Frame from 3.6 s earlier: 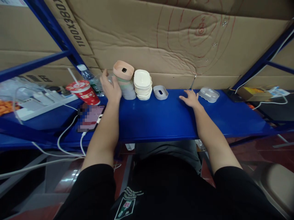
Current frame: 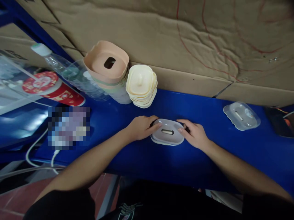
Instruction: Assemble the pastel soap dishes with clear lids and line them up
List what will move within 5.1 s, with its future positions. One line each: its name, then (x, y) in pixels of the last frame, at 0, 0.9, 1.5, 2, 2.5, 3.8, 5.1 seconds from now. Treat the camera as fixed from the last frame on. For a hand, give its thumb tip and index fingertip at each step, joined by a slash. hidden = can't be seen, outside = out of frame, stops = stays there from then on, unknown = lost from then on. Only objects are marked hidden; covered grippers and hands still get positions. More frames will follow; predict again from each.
gray slotted soap tray: (168, 132) (165, 135) (165, 141) (163, 145) (163, 144) (165, 154) (165, 154)
cream soap dish base: (166, 142) (166, 142) (166, 142) (163, 148) hidden hidden hidden
right hand: (179, 128)/(177, 121) (177, 124)/(177, 121) (176, 138)/(174, 120) (173, 152)/(171, 121) (173, 148)/(172, 118) (176, 144)/(176, 115) (173, 148)/(175, 118)

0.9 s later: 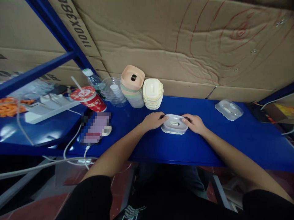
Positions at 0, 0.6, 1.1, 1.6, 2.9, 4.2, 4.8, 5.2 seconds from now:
gray slotted soap tray: (175, 123) (176, 126) (176, 128) (175, 127) (179, 128) stops
right hand: (182, 118)/(180, 117) (182, 127)/(178, 116) (182, 140)/(177, 117) (181, 138)/(176, 114) (183, 133)/(180, 111) (181, 136)/(179, 113) (181, 132)/(179, 111) (182, 130)/(181, 109)

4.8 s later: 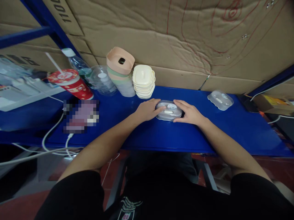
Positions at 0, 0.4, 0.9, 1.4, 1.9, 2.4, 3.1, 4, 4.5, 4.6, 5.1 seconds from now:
gray slotted soap tray: (168, 112) (169, 111) (170, 108) (194, 95) (210, 96) stops
clear plastic lid: (168, 109) (169, 108) (170, 106) (194, 93) (210, 94) stops
cream soap dish base: (143, 75) (143, 75) (143, 75) (143, 75) (142, 74) (143, 77) (169, 107) (167, 118) stops
pink slotted soap tray: (120, 61) (120, 61) (120, 61) (120, 61) (120, 61) (120, 61) (120, 61) (122, 59) (141, 59) (151, 66) (172, 105)
left hand: (164, 107)/(160, 101) (165, 110)/(161, 102) (164, 108)/(160, 99) (153, 96)/(153, 91) (141, 89)/(139, 83) (140, 89)/(137, 84) (159, 102)/(155, 106) (126, 80)/(123, 73) (138, 84)/(134, 82) (145, 89)/(141, 86) (163, 101)/(161, 97)
right hand: (172, 121)/(171, 100) (173, 120)/(172, 98) (174, 118)/(170, 100) (190, 100)/(199, 90) (182, 106)/(182, 95) (183, 104)/(187, 92) (184, 102)/(186, 93) (177, 111)/(175, 103) (178, 110)/(176, 100) (179, 110)/(178, 96) (182, 103)/(183, 105)

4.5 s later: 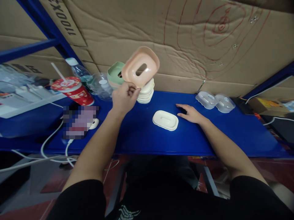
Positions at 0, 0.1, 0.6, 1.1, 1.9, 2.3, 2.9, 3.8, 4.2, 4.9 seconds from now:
pink slotted soap tray: (141, 68) (151, 74) (170, 109) (167, 118) (168, 117) (168, 117) (168, 117) (168, 117) (168, 118) (190, 100)
clear plastic lid: hidden hidden hidden (106, 85) (102, 82) (120, 84) (154, 88) (169, 115) (168, 115) (191, 98)
left hand: (138, 90)/(134, 88) (145, 95)/(141, 92) (162, 106)/(161, 102) (158, 110)/(159, 111) (110, 92)/(104, 88) unknown
right hand: (177, 114)/(175, 104) (178, 113)/(176, 101) (181, 107)/(181, 109) (173, 114)/(181, 123) (175, 112)/(182, 121) (175, 112)/(183, 120) (182, 105)/(182, 98) (177, 110)/(183, 119) (177, 110)/(182, 119) (183, 107)/(187, 98)

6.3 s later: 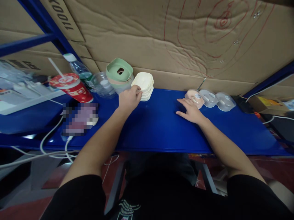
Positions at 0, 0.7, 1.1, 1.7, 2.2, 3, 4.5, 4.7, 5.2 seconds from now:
cream soap dish base: (143, 82) (160, 87) (163, 113) (163, 113) (163, 113) (163, 113) hidden hidden hidden
green slotted soap tray: (119, 70) (119, 70) (119, 70) (121, 69) (119, 61) (166, 112) stops
clear plastic lid: (103, 83) (103, 83) (103, 83) (103, 83) (103, 83) (103, 83) (101, 81) (93, 67) (164, 95)
left hand: (140, 93)/(140, 90) (148, 95)/(146, 93) (156, 106)/(151, 110) (122, 84)/(118, 80) (123, 80)/(119, 78) (157, 105)/(157, 103) (105, 83)/(99, 82) (100, 77)/(91, 74) (154, 98)/(152, 89)
right hand: (176, 113)/(176, 101) (176, 111)/(181, 91) (172, 116)/(170, 108) (172, 116)/(170, 109) (173, 116)/(171, 108) (174, 105)/(180, 117) (172, 109)/(179, 117) (173, 109)/(179, 117) (179, 109)/(178, 101)

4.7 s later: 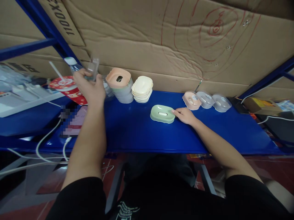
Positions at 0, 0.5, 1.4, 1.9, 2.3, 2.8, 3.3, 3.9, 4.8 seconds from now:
green slotted soap tray: (163, 114) (163, 114) (163, 114) (163, 114) (173, 101) (176, 99) (181, 97) (185, 97) (187, 98)
clear plastic lid: (93, 70) (161, 96) (163, 111) (163, 110) (174, 98) (176, 97) (182, 95) (185, 95) (187, 96)
cream soap dish base: (142, 85) (142, 85) (142, 85) (142, 85) (142, 85) (142, 85) (142, 88) (141, 88) (168, 107)
left hand: (99, 80)/(90, 76) (152, 100)/(150, 91) (158, 107)/(157, 103) (158, 105)/(156, 100) (151, 101)/(147, 91) (143, 98)/(143, 95) (143, 97)/(141, 95) (143, 96)/(141, 94) (159, 107)/(158, 105)
right hand: (170, 110)/(177, 118) (177, 109)/(175, 102) (171, 111)/(177, 121) (169, 115)/(170, 110) (174, 109)/(176, 100) (179, 105)/(177, 99) (179, 104)/(181, 97) (182, 102)/(187, 97) (176, 106)/(174, 107)

